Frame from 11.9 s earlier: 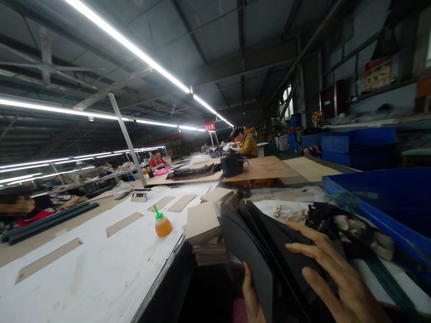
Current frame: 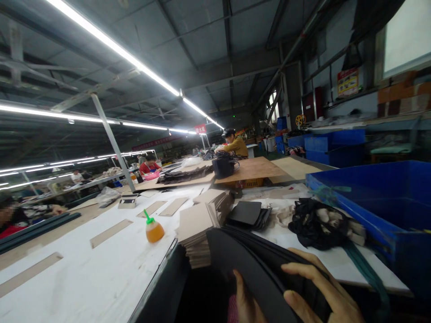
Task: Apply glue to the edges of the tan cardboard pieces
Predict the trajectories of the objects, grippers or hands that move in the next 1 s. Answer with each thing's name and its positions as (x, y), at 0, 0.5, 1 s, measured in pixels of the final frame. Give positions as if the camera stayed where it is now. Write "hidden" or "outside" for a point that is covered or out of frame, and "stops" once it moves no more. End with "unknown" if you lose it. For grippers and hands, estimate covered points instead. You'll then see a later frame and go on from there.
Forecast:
stack of black sheets: hidden (263, 274) (260, 238)

